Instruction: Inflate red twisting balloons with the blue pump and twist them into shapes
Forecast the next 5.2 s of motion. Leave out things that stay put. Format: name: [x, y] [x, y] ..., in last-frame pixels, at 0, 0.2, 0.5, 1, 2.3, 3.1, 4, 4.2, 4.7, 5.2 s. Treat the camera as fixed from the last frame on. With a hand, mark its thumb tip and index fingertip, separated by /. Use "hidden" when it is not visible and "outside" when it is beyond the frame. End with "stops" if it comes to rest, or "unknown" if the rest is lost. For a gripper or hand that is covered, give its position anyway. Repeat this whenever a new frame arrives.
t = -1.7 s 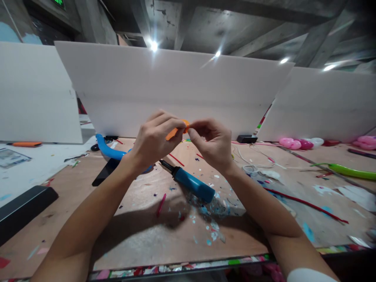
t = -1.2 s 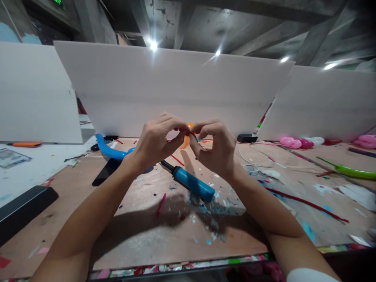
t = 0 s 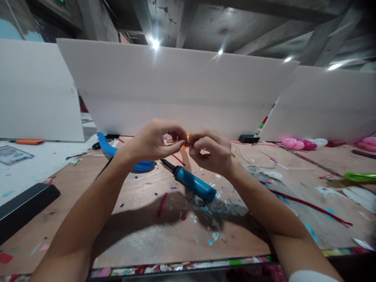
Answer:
long orange twisting balloon: [187, 141] [188, 141] [188, 141] [188, 141] [191, 138] [189, 138] [194, 138] [194, 139] [190, 130] [191, 131]
left hand: [182, 143]/[185, 142] [184, 145]/[185, 145] [184, 143]/[185, 143] [181, 141]/[185, 141] [188, 137]/[189, 140] [185, 140]/[186, 141] [189, 139]/[190, 141] [188, 138]/[190, 139] [190, 139]/[193, 141] [193, 143]/[198, 146]
right hand: [192, 144]/[196, 154] [193, 146]/[197, 156] [193, 145]/[197, 156] [194, 144]/[199, 155] [198, 142]/[207, 155] [197, 140]/[203, 152] [200, 141]/[207, 155] [199, 142]/[206, 150] [195, 139]/[194, 141] [197, 139]/[197, 143]

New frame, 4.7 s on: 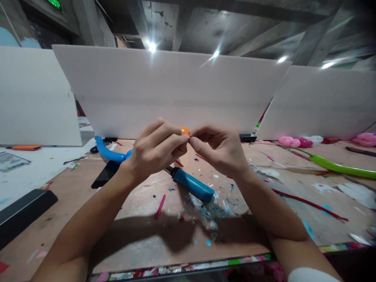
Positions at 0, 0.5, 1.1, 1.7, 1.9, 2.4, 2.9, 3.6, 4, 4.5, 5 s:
long orange twisting balloon: [184, 132] [184, 133] [196, 126] [190, 129] [187, 129] [186, 131] [187, 130] [182, 139] [183, 139] [192, 141] [187, 144]
left hand: [184, 141]/[188, 143] [188, 145]/[192, 148] [188, 138]/[195, 135] [190, 144]/[189, 141] [190, 143]/[189, 140] [187, 137]/[189, 139] [188, 140]/[189, 137] [177, 134]/[182, 134] [180, 134]/[183, 135] [182, 138]/[183, 138] [182, 137]/[182, 138]
right hand: [190, 140]/[188, 142] [191, 141]/[191, 144] [197, 141]/[196, 141] [193, 141]/[193, 145] [189, 139]/[192, 143] [191, 139]/[193, 142] [188, 137]/[192, 142] [188, 136]/[183, 134] [188, 137]/[183, 138] stops

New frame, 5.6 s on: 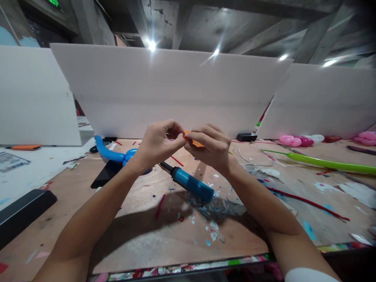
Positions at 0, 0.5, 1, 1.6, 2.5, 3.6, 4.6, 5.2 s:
long orange twisting balloon: [193, 140] [186, 146] [194, 144] [190, 142] [173, 134] [138, 140] [175, 122] [169, 124]
left hand: [184, 137]/[183, 138] [181, 142]/[186, 143] [186, 142]/[183, 143] [153, 111]/[153, 113] [183, 134]/[185, 132] [180, 136]/[183, 136] [177, 135]/[180, 137] [179, 138]/[177, 142]
right hand: [188, 138]/[187, 141] [186, 144]/[186, 145] [187, 142]/[188, 146] [195, 143]/[196, 149] [190, 136]/[187, 133] [182, 136]/[183, 141] [186, 138]/[179, 139] [181, 139]/[183, 143]

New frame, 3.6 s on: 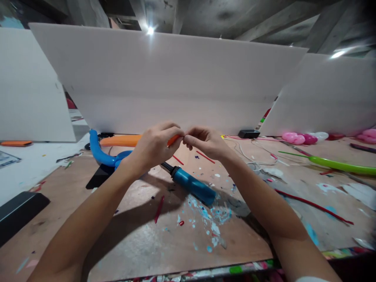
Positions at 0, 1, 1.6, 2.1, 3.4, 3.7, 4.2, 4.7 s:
long orange twisting balloon: [134, 140] [176, 121] [169, 122] [179, 131] [170, 141] [172, 141] [168, 140] [168, 142]
left hand: [181, 136]/[184, 137] [178, 136]/[181, 138] [180, 139]/[178, 142] [180, 139]/[182, 141] [179, 141]/[184, 138] [187, 142]/[185, 137] [184, 140]/[182, 142] [180, 144]/[181, 146]
right hand: [184, 137]/[184, 141] [188, 139]/[180, 140] [182, 139]/[184, 145] [184, 141]/[184, 143] [184, 137]/[184, 142] [189, 136]/[189, 144] [190, 137]/[194, 146] [186, 140]/[191, 146]

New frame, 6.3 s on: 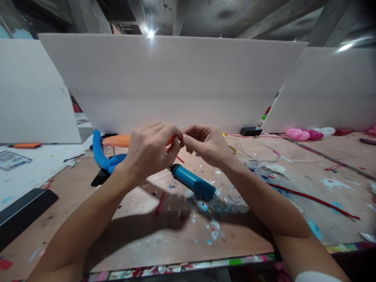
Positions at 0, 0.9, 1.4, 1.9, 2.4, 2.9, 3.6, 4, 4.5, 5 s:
long orange twisting balloon: [126, 141] [163, 136] [162, 136] [162, 141] [163, 143] [165, 141] [126, 145] [123, 139] [112, 137] [115, 134]
left hand: [174, 138]/[178, 137] [179, 139]/[181, 136] [177, 134]/[179, 135] [179, 142]/[180, 142] [182, 146]/[179, 147] [180, 143]/[179, 146] [174, 135]/[176, 136] [176, 133]/[176, 135] [177, 136]/[179, 138] [180, 141]/[182, 142]
right hand: [178, 137]/[180, 142] [182, 138]/[186, 144] [187, 134]/[191, 142] [181, 139]/[187, 144] [182, 144]/[191, 154] [183, 140]/[196, 152] [183, 135]/[186, 137] [179, 134]/[177, 140] [181, 135]/[183, 139] [184, 138]/[189, 141]

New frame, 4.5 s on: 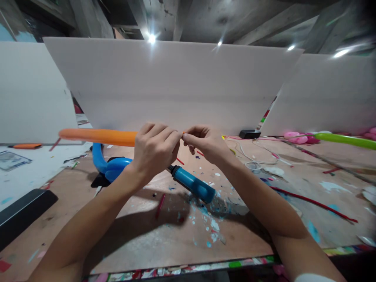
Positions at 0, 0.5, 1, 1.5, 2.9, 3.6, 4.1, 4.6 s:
long orange twisting balloon: [115, 138] [117, 136] [160, 130] [182, 130] [185, 132] [183, 136] [187, 137] [188, 138]
left hand: [178, 138]/[180, 140] [180, 142]/[182, 144] [183, 141]/[190, 138] [187, 136]/[187, 136] [186, 144]/[190, 141] [184, 140]/[186, 139] stops
right hand: [182, 137]/[183, 140] [185, 140]/[190, 143] [188, 138]/[195, 143] [188, 139]/[191, 145] [185, 139]/[193, 143] [186, 138]/[192, 142] [187, 141]/[192, 146] [189, 141]/[196, 147]

